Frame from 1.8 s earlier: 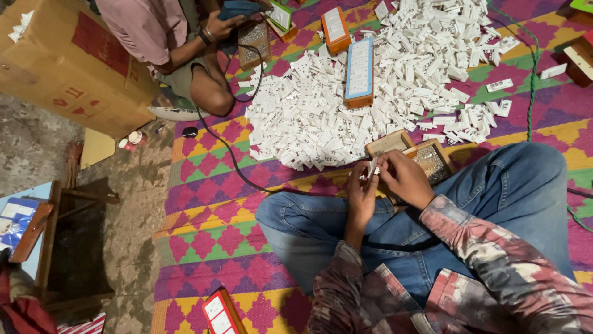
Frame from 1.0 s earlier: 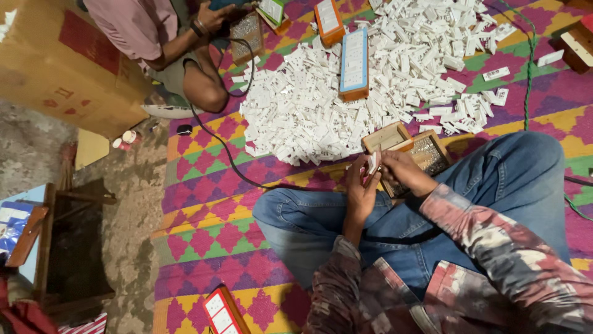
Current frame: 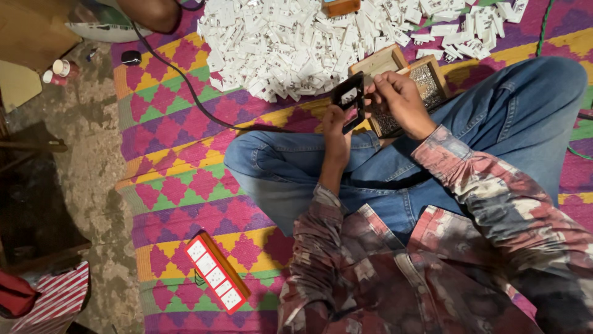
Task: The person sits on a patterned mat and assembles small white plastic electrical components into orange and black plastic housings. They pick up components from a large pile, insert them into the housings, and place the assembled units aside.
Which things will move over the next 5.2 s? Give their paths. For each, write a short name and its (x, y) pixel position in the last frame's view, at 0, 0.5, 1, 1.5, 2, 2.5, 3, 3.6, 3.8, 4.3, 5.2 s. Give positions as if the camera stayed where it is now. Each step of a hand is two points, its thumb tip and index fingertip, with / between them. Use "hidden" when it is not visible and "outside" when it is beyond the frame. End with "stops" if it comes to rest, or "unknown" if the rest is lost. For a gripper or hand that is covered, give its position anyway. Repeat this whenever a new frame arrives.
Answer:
orange and black faceplate with white switch: (349, 101) (346, 99) (364, 103) (362, 102) (357, 101) (357, 101) (359, 102) (366, 93) (364, 95) (339, 96) (334, 96)
left hand: (338, 103)/(348, 105) (353, 106)/(346, 91) (381, 118)/(349, 88) (374, 119)/(348, 89) (363, 122)/(344, 89) (362, 122)/(347, 90) (372, 113)/(342, 88) (376, 114)/(371, 94) (371, 109)/(363, 92) (323, 102)/(328, 89) (315, 102)/(322, 91)
right hand: (378, 78)/(371, 92) (400, 80)/(406, 75) (384, 119)/(383, 101) (387, 110)/(385, 99) (370, 107)/(367, 105) (372, 107)/(369, 103) (370, 97)/(374, 100) (379, 82)/(378, 93) (384, 76)/(379, 91) (425, 87)/(419, 76) (416, 83)/(421, 78)

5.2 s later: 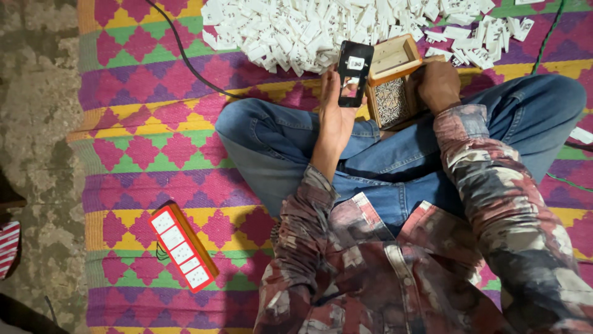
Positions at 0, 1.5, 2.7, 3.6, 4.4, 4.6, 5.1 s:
orange and black faceplate with white switch: (353, 73) (375, 73) (381, 75) stops
left hand: (333, 76)/(340, 66) (363, 83)/(364, 69) (369, 80)/(375, 72) (364, 80)/(367, 69) (367, 80)/(370, 69) stops
right hand: (421, 80)/(426, 75) (388, 77)/(389, 69) (393, 73)/(394, 69) (389, 76)/(397, 69) (391, 72)/(398, 65) stops

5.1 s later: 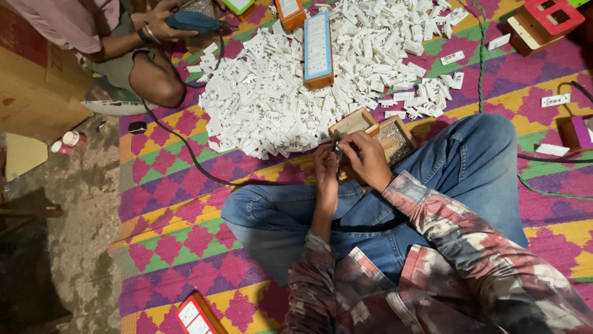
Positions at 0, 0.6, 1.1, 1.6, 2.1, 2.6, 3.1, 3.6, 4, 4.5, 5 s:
left hand: (332, 156)/(331, 147) (330, 155)/(329, 144) (331, 154)/(332, 145) (328, 154)/(331, 146) (332, 154)/(333, 145) (348, 159)/(337, 144) (342, 155)/(335, 143) (331, 155)/(336, 144) (322, 157)/(340, 148) stops

